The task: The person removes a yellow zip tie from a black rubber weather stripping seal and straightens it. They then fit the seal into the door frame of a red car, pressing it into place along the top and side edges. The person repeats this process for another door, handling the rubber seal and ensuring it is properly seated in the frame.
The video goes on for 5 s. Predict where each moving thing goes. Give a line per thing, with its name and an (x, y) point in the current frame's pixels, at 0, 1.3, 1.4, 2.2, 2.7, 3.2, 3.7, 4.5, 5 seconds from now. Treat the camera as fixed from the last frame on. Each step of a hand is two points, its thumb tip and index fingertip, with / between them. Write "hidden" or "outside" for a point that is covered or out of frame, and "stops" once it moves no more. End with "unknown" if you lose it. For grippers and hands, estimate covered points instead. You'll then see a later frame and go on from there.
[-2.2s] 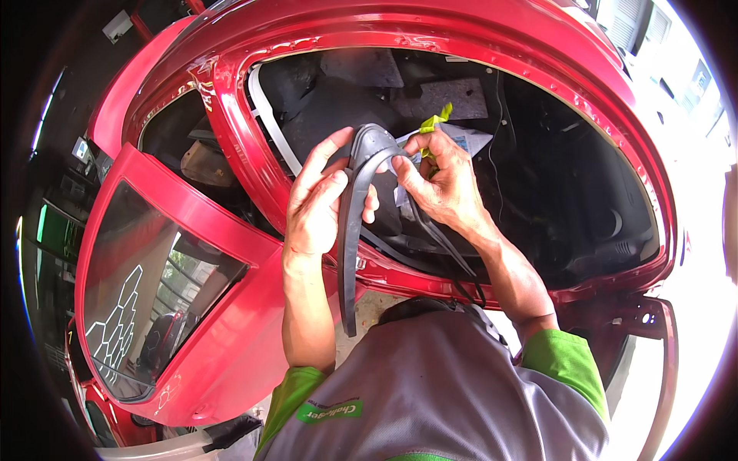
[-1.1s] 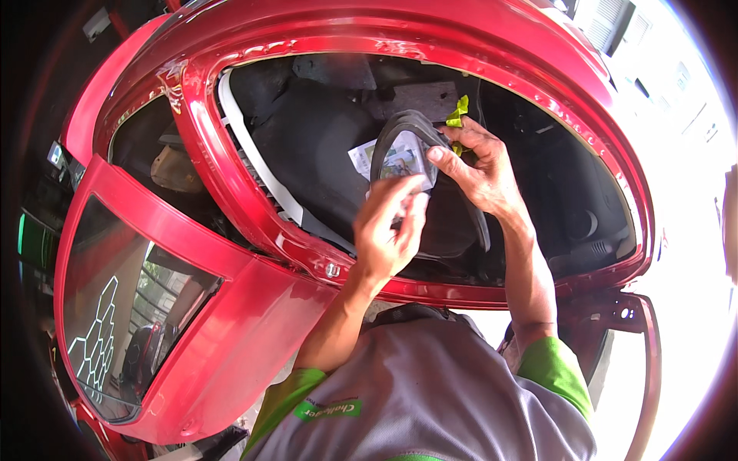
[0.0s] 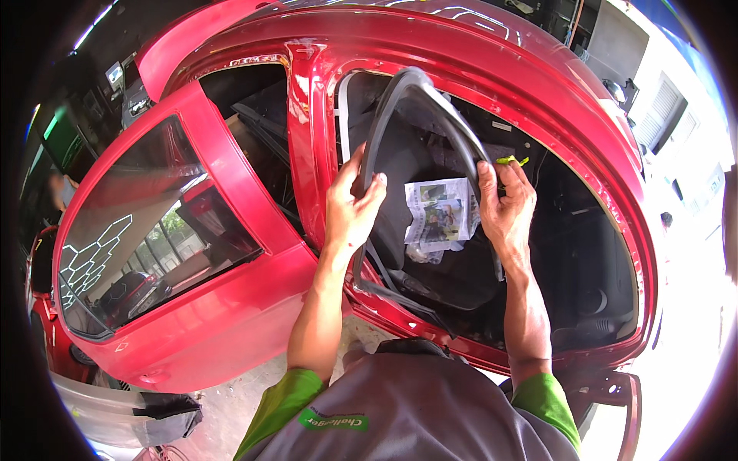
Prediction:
black rubber seal with molded corner: (409, 83) (466, 175) (469, 161) (553, 194) (489, 213) (472, 211) (531, 359) outside outside
crumpled yellow tie strip: (510, 161) hidden hidden (564, 320) (560, 312) (556, 385) outside outside hidden
left hand: (382, 178)/(365, 143) (341, 215)/(342, 211) (327, 198)/(326, 191) (403, 74)/(405, 61) (347, 98)/(350, 86) (326, 163)/(332, 154) (423, 222)/(429, 218) (467, 357)/(465, 354) outside
right hand: (481, 166)/(489, 170) (649, 255)/(642, 253) (626, 271)/(623, 271) (565, 304)/(572, 308) (555, 301)/(555, 302) (579, 307)/(573, 308) (555, 453)/(552, 449) outside unknown

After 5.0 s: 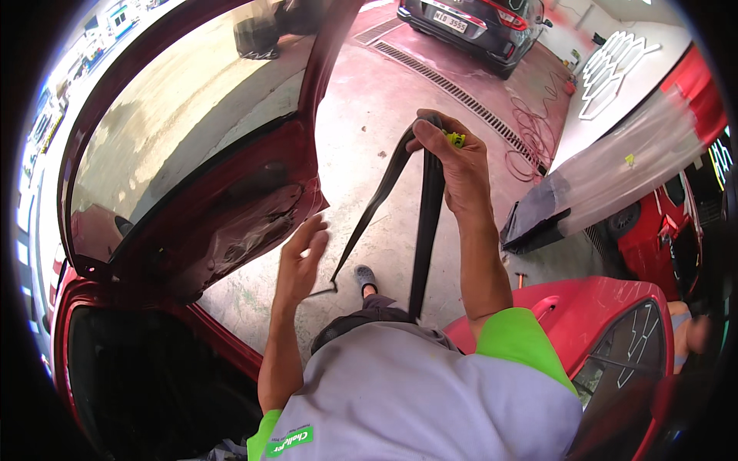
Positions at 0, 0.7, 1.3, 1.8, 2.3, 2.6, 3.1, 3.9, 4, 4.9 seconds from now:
black rubber seal with molded corner: (429, 184) (461, 92) (474, 98) (500, 146) (470, 194) (337, 247) (225, 274) (226, 426) (224, 433) (523, 377)
crumpled yellow tie strip: (455, 139) (499, 139) (493, 149) (520, 160) (515, 168) (453, 173) (346, 161) (258, 275) (244, 287) (401, 345)
left hand: (323, 233)/(321, 215) (420, 153)/(407, 122) (422, 136)/(409, 111) (469, 200)/(466, 183) (455, 216)/(452, 194) (397, 217)/(388, 198) (249, 291)/(224, 291) (228, 408)/(220, 412) (230, 406)/(222, 414) (514, 345)/(498, 366)
right hand: (418, 126)/(417, 115) (472, 126)/(487, 107) (466, 137)/(467, 139) (528, 129)/(514, 133) (538, 152)/(512, 146) (460, 151)/(455, 168) (332, 158)/(347, 157) (250, 292)/(256, 294) (246, 311)/(262, 306) (401, 374)/(404, 387)

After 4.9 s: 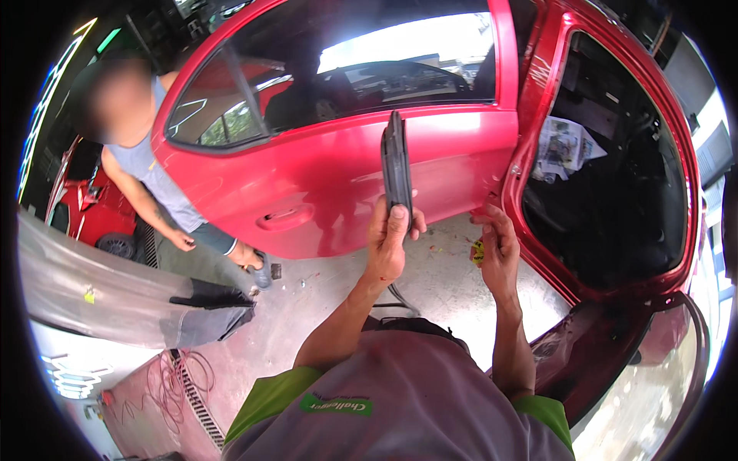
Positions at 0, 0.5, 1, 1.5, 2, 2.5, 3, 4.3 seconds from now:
black rubber seal with molded corner: (397, 167) (235, 213) (231, 209) (310, 167) (327, 181) (252, 198) (194, 221) (179, 195)
crumpled yellow tie strip: (477, 251) (323, 229) (260, 252) (269, 247) (280, 242) (289, 238) (217, 257) (192, 222)
left hand: (396, 206)/(413, 194) (216, 244)/(242, 260) (257, 274)/(260, 254) (299, 224)/(294, 202) (279, 246)/(274, 228) (231, 259)/(226, 244) (194, 267)/(193, 255) (174, 207)/(178, 203)
right hand: (489, 224)/(485, 211) (292, 221)/(302, 204) (232, 250)/(249, 244) (289, 228)/(304, 213) (334, 214)/(344, 202) (257, 235)/(282, 231) (193, 259)/(212, 252) (186, 224)/(184, 216)

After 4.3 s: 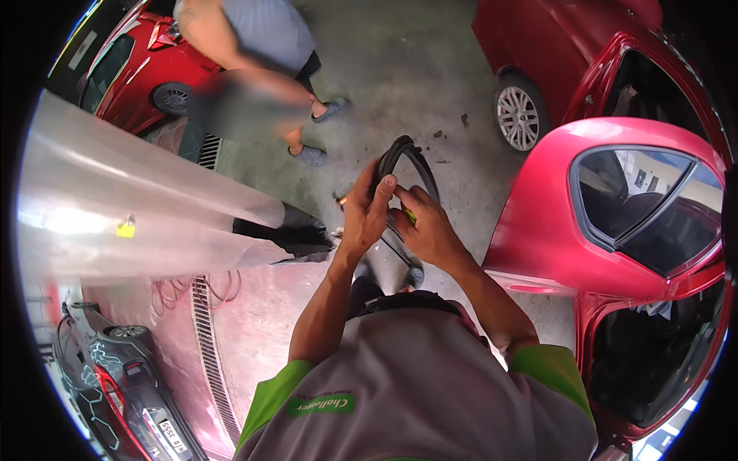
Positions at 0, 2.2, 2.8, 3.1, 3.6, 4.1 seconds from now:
black rubber seal with molded corner: (401, 156) (487, 455) (613, 374) (650, 352) (671, 326) (656, 313)
left hand: (391, 177)/(385, 161) (515, 403)/(544, 396) (611, 374)/(619, 364) (648, 347)/(653, 338) (680, 285)/(684, 288) (641, 273)/(648, 263)
right hand: (396, 212)/(394, 193) outside (556, 447)/(556, 443) (573, 428)/(569, 425) (570, 393)/(567, 389) (596, 367)/(589, 371)

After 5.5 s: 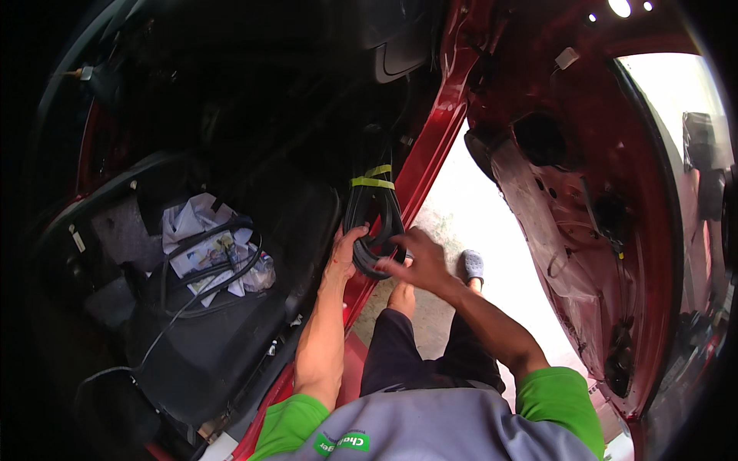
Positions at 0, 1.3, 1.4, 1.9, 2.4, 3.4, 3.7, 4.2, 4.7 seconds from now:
long black rubber weatherstrip: (374, 207) (410, 428) (423, 428) (489, 453) (494, 460) (516, 450) (515, 445) outside outside
long yellow tie strip: (372, 180) (436, 424) (444, 419) outside (477, 336) (532, 438) (531, 416) (498, 410) (530, 353)
left hand: (364, 229)/(359, 212) (448, 438)/(442, 428) (452, 439)/(448, 433) outside/(468, 457) outside (514, 460)/(508, 451) outside outside outside
right hand: (385, 260)/(396, 238) (446, 420)/(443, 416) (454, 407)/(450, 403) outside (493, 324)/(490, 310) (519, 448)/(517, 440) (510, 425)/(513, 417) (499, 416)/(491, 413) (529, 332)/(531, 332)

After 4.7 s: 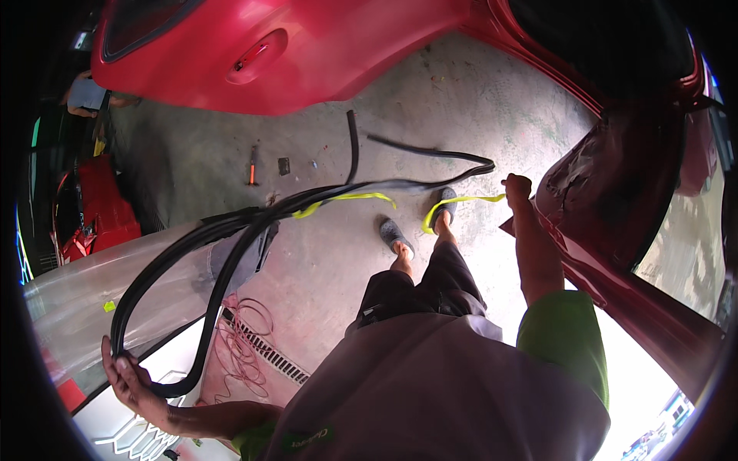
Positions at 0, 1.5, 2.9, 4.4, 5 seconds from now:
long black rubber weatherstrip: (271, 213) (234, 241) (382, 250) (379, 291) (335, 340)
long yellow tie strip: (461, 201) (360, 171) (498, 340) (475, 349) hidden
left hand: (115, 357)/(101, 339) (126, 357)/(105, 334) (332, 275)/(320, 256) (344, 311)/(340, 286) (335, 371)/(343, 334)
right hand: (505, 178)/(500, 183) (370, 155)/(363, 153) (507, 350)/(508, 349) (482, 367)/(495, 365) (340, 293)/(363, 260)

